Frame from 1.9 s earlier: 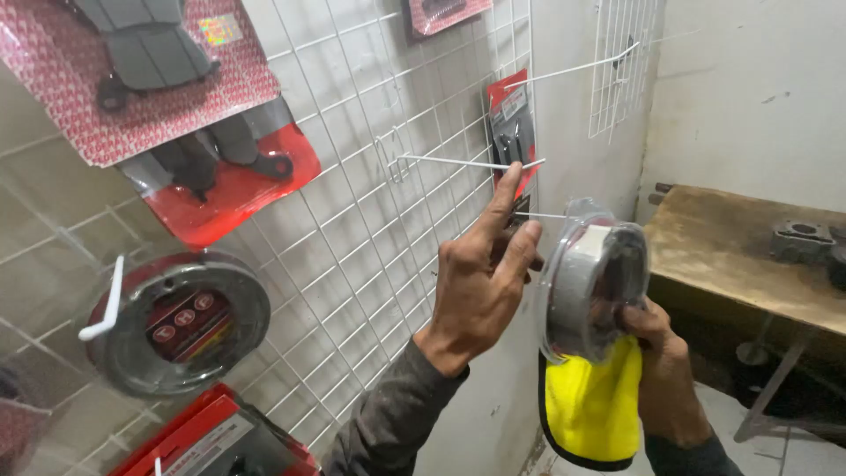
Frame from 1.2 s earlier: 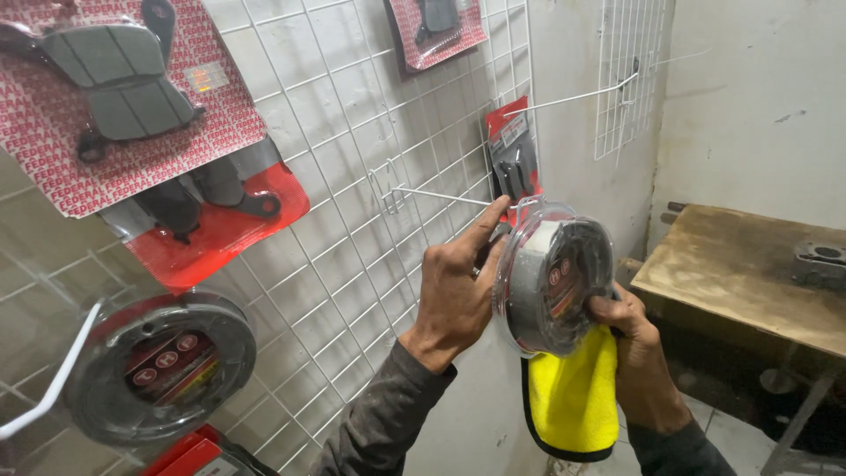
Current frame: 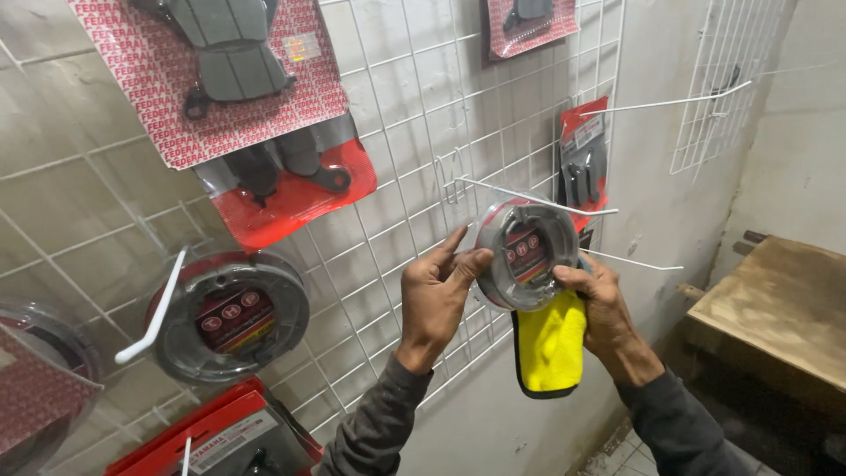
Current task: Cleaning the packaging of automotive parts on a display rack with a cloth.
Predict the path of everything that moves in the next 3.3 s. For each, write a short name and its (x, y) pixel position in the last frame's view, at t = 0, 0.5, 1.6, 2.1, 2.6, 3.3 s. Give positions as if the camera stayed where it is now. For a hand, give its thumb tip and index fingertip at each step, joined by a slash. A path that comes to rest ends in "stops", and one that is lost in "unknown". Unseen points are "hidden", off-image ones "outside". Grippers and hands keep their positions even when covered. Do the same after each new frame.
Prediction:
round brake shoe pack in clear plastic: (525, 254) (481, 236) (473, 236) (468, 237) (470, 235) (472, 231)
yellow and grey cloth: (550, 342) (511, 315) (492, 310) (507, 333) (528, 425) (527, 457)
left hand: (486, 256)/(464, 225) (457, 241)/(435, 216) (455, 245)/(426, 217) (454, 248)/(425, 222) (455, 248)/(424, 220) (457, 248)/(426, 214)
right hand: (560, 271)/(544, 252) (514, 251)/(503, 242) (504, 258)/(499, 250) (528, 295)/(522, 287) (548, 372)/(527, 370) (541, 408)/(516, 405)

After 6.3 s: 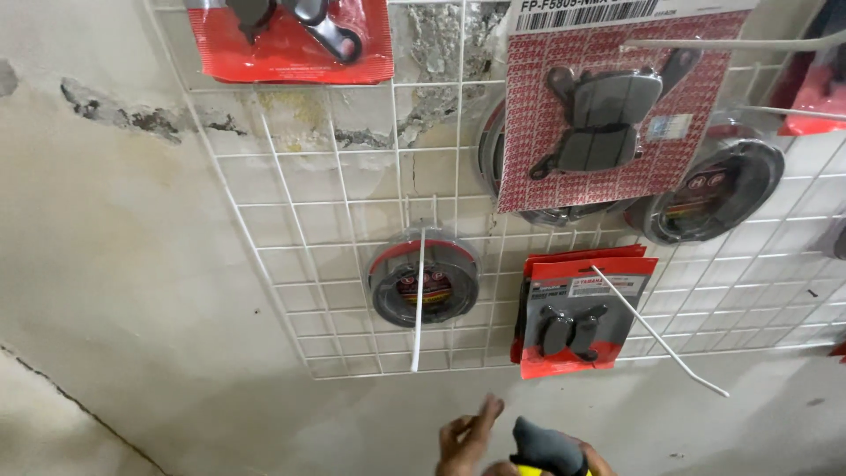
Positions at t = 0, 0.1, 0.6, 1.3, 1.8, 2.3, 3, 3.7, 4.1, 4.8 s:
yellow and grey cloth: (546, 452) (549, 456) (516, 437) (474, 379) (480, 381) (479, 387) (480, 390) (480, 398) (486, 402) (504, 396)
round brake shoe pack with red stripe: (423, 279) (423, 279) (423, 279) (432, 278) (433, 283) (428, 287) (431, 292) (427, 296) (421, 302) (440, 298)
left hand: (485, 445)/(469, 398) (459, 425)/(447, 385) (388, 329)/(360, 290) (398, 302)/(370, 267) (394, 303)/(368, 263) (389, 306)/(369, 267) (387, 308)/(369, 267) (384, 314)/(365, 270) (374, 318)/(357, 274) (443, 382)/(409, 280)
right hand: outside/(549, 459) (559, 469)/(549, 443) (505, 397)/(504, 387) (465, 321)/(497, 276) (472, 319)/(498, 274) (469, 322)/(486, 285) (471, 327)/(491, 292) (469, 333)/(487, 300) (468, 335)/(478, 307) (487, 323)/(487, 300)

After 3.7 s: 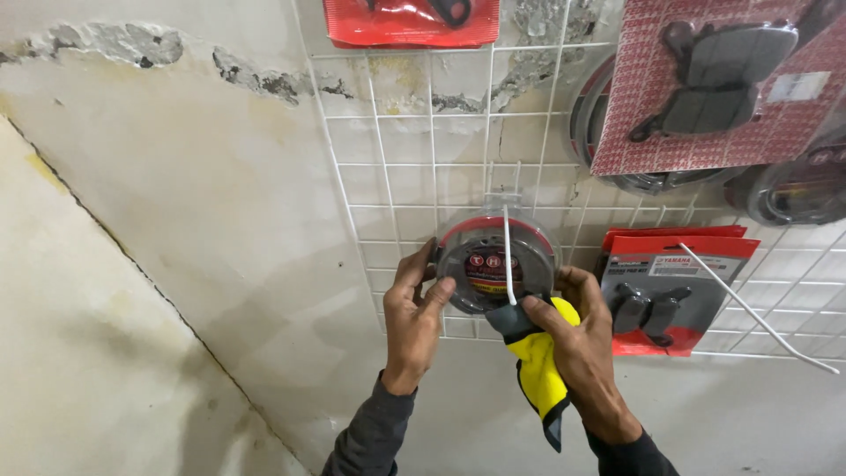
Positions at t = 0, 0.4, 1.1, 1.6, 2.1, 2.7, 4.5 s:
yellow and grey cloth: (541, 364) (546, 369) (564, 364) (560, 352) (573, 373) (596, 426) outside
round brake shoe pack with red stripe: (496, 262) (490, 267) (507, 267) (509, 268) (515, 290) (529, 393) (509, 456)
left hand: (454, 279)/(436, 240) (446, 281)/(429, 243) (529, 313)/(501, 225) (530, 311)/(478, 191) (539, 330)/(507, 168) (530, 317)/(519, 212) outside
right hand: (533, 301)/(550, 274) (530, 305)/(540, 281) (550, 294)/(550, 274) (552, 294)/(553, 270) (558, 321)/(562, 290) (589, 411)/(573, 362) outside/(540, 451)

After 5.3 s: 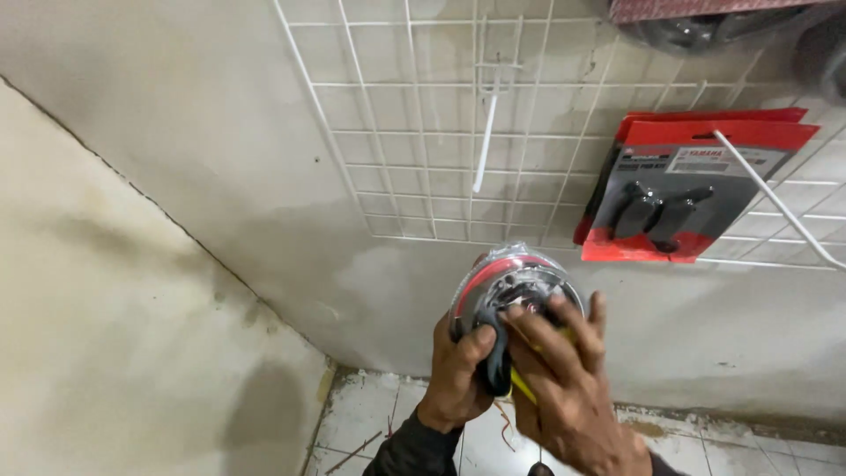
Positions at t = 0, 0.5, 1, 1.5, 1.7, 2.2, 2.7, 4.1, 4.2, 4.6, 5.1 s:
yellow and grey cloth: (509, 364) (598, 346) (501, 315) (503, 330) (542, 327) (501, 317) (478, 333) (539, 285) (475, 307) (451, 295) (463, 295)
round brake shoe pack with red stripe: (516, 311) (465, 301) (451, 300) (459, 301) (445, 299) (455, 302) (448, 301) (433, 291) (429, 295) (425, 310) (413, 315)
left hand: (479, 330)/(501, 288) (437, 325)/(452, 279) (440, 329)/(453, 286) (441, 332)/(456, 296) (418, 323)/(437, 273) (448, 333)/(457, 298) (436, 327)/(445, 304) (401, 303)/(426, 262) (412, 308)/(430, 261) (431, 336)/(444, 290) (414, 332)/(435, 284)
right hand: (519, 360)/(512, 316) (619, 326)/(639, 294) (501, 337)/(484, 293) (499, 342)/(486, 304) (540, 326)/(527, 294) (491, 320)/(480, 281) (482, 321)/(469, 286) (547, 278)/(539, 235) (489, 307)/(469, 259) (470, 291)/(444, 261) (477, 294)/(451, 256)

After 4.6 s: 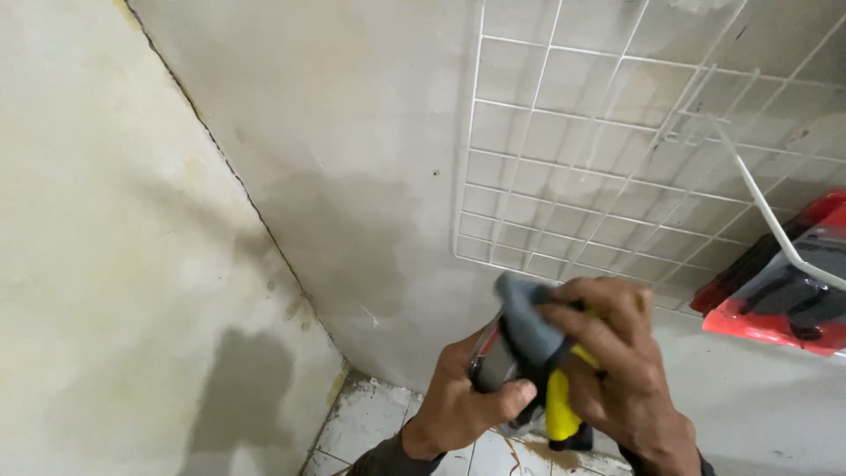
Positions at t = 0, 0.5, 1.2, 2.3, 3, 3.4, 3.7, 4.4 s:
yellow and grey cloth: (545, 357) (557, 359) (590, 384) (650, 439) (692, 445) (698, 454) (709, 439) (648, 458)
round brake shoe pack with red stripe: (509, 366) (505, 373) (534, 389) (619, 446) (667, 403) (665, 410) (654, 406) (607, 392)
left hand: (517, 398)/(528, 347) (509, 393)/(529, 342) (538, 413)/(575, 373) (621, 475)/(652, 434) (657, 402)/(676, 372) (647, 411)/(673, 379) (638, 419)/(662, 379) (580, 415)/(589, 349)
right hand: (562, 356)/(546, 321) (567, 360)/(553, 317) (595, 397)/(599, 346) (667, 458)/(667, 405) outside/(687, 448) (689, 475)/(719, 447) (658, 474)/(695, 449) (688, 450)/(690, 417)

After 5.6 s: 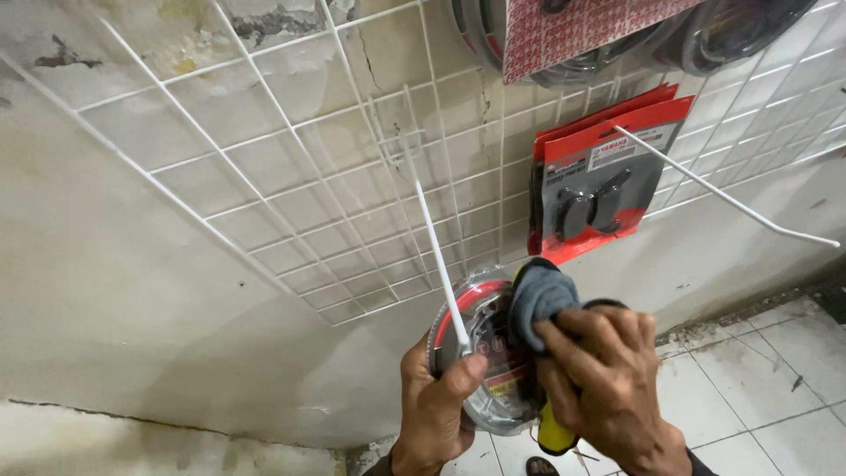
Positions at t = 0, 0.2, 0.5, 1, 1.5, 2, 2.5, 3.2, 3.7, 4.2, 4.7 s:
yellow and grey cloth: (546, 331) (537, 329) (597, 358) (581, 373) (580, 363) (558, 353) (552, 348) (534, 344) (529, 368) (532, 371) (543, 336)
round brake shoe pack with red stripe: (492, 352) (492, 351) (508, 362) (516, 377) (519, 370) (519, 371) (516, 368) (509, 355) (509, 343) (511, 334) (502, 367)
left hand: (477, 359)/(493, 313) (479, 360)/(491, 313) (483, 359)/(496, 321) (503, 374)/(520, 329) (505, 371)/(514, 313) (510, 368)/(519, 320) (512, 371)/(521, 325) (493, 365)/(507, 321) (476, 353)/(499, 330) (459, 338)/(477, 354) (511, 386)/(508, 335)
right hand: (538, 364)/(535, 326) (543, 366)/(541, 329) (619, 327)/(593, 298) (569, 344)/(568, 311) (595, 317)/(591, 298) (555, 371)/(556, 339) (555, 369)/(556, 333) (546, 387)/(537, 354) (536, 407)/(522, 382) (529, 423)/(518, 394) (550, 347)/(538, 320)

